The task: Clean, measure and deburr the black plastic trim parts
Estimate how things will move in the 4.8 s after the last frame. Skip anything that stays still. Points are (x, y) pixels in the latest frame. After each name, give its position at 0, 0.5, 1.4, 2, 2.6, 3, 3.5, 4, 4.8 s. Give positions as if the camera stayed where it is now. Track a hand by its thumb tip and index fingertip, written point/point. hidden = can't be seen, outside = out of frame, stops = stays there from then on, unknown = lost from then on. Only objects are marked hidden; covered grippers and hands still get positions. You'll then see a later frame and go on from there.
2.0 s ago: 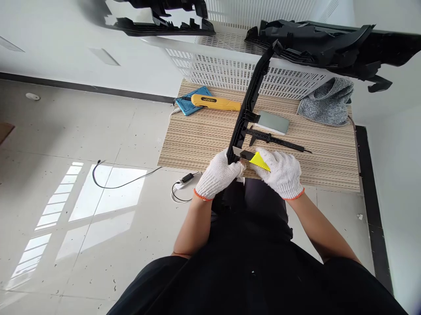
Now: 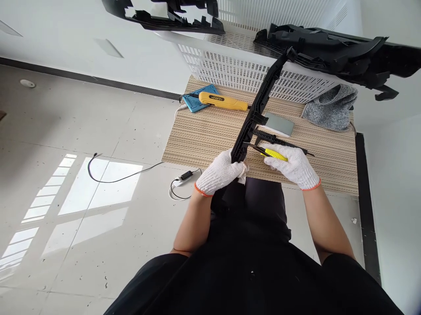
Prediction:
long black plastic trim strip: (259, 104) (259, 105) (259, 106) (260, 107) (259, 107) (258, 105) (257, 106) (248, 140) (241, 150)
yellow and black utility knife: (268, 153) (266, 153) (267, 154) (267, 156) (271, 154) (273, 155) (264, 158) (281, 144) (274, 155)
left hand: (242, 168)/(241, 168) (241, 169)/(242, 167) (242, 170)/(242, 167) (242, 169)/(241, 169) (242, 169)/(242, 167) (245, 168)/(243, 166) (248, 165)/(242, 164) (251, 146)/(255, 152) (244, 141)/(258, 136)
right hand: (262, 159)/(258, 147) (261, 158)/(257, 149) (261, 158)/(258, 150) (261, 159)/(258, 153) (263, 160)/(261, 152) (265, 159)/(263, 153) (260, 160)/(261, 153) (274, 152)/(278, 140) (269, 164)/(270, 152)

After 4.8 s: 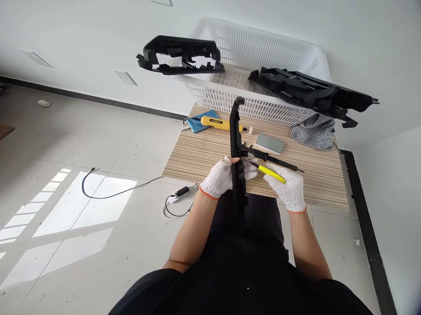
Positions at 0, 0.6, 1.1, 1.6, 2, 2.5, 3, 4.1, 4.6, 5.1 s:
long black plastic trim strip: (237, 166) (237, 167) (237, 167) (237, 169) (237, 169) (237, 172) (240, 180) (241, 182) (239, 185) (240, 186)
yellow and black utility knife: (266, 171) (260, 181) (266, 171) (260, 181) (260, 180) (271, 169) (259, 156) (259, 148) (260, 151) (255, 158)
left hand: (240, 158)/(252, 154) (238, 157)/(251, 153) (239, 157)/(250, 153) (238, 151)/(248, 155) (235, 149)/(247, 155) (238, 147)/(247, 150) (242, 160)/(246, 157) (244, 163)/(247, 150) (227, 144)/(233, 155) (222, 141)/(233, 150)
right hand: (262, 179)/(263, 168) (260, 183)/(262, 173) (261, 182)/(263, 170) (259, 186)/(261, 173) (259, 186)/(260, 174) (271, 176)/(271, 167) (263, 163)/(260, 153) (260, 156)/(258, 146) (262, 159)/(259, 150) (257, 167)/(254, 155)

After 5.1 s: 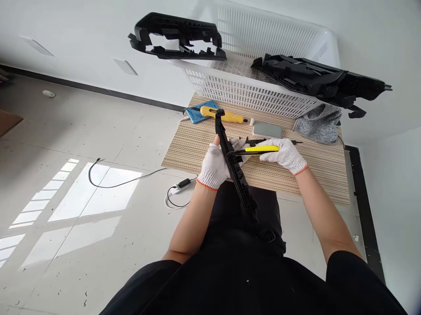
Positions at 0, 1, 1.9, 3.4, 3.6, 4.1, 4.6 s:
left hand: (221, 131)/(232, 141) (210, 170)/(230, 175) (248, 293)/(255, 284) (255, 257)/(254, 259) (228, 202)/(227, 199) (229, 150)/(209, 125) (220, 132)/(224, 124)

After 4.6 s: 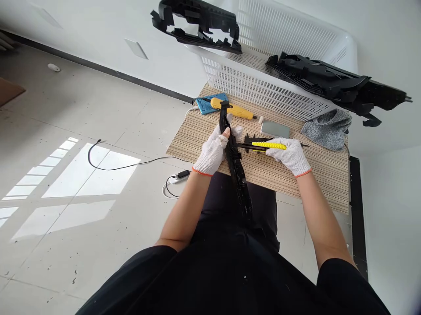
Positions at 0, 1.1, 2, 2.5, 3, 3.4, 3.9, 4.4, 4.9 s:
long black plastic trim strip: (238, 173) (234, 174) (235, 175) (236, 175) (236, 175) (236, 175) (227, 173) (230, 167) (230, 165)
yellow and black utility knife: (262, 146) (253, 145) (254, 140) (252, 147) (251, 145) (259, 136) (295, 166) (307, 169) (298, 159)
left hand: (229, 126)/(233, 118) (199, 116)/(228, 120) (200, 116)/(227, 120) (203, 117)/(230, 122) (206, 116)/(229, 122) (221, 128)/(223, 121) (196, 117)/(203, 129) (175, 122)/(184, 136) (173, 122)/(184, 137)
right hand: (264, 152)/(264, 146) (255, 149)/(256, 142) (255, 148)/(256, 142) (253, 151)/(254, 142) (254, 149)/(255, 142) (263, 140)/(264, 138) (297, 174)/(300, 168) (305, 177)/(310, 167) (309, 167)/(311, 152)

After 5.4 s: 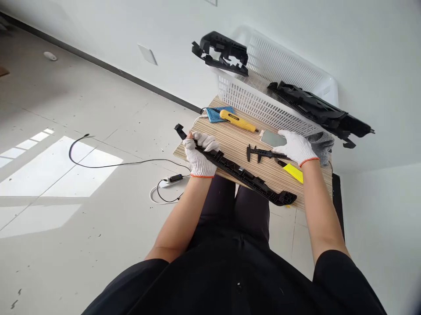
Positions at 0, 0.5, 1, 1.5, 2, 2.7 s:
long black plastic trim strip: (235, 171) (233, 166) (261, 170) (266, 166) (264, 165) (260, 161)
gray and white sanding block: (272, 138) (288, 173) (302, 163) hidden hidden (278, 136)
left hand: (189, 128)/(196, 141) (250, 108)/(243, 124) (284, 158)/(277, 154) (283, 173)/(271, 173) (284, 173)/(270, 169) (276, 167)/(265, 163)
right hand: (275, 148)/(278, 132) (280, 177)/(284, 167) (300, 169)/(307, 157) unknown

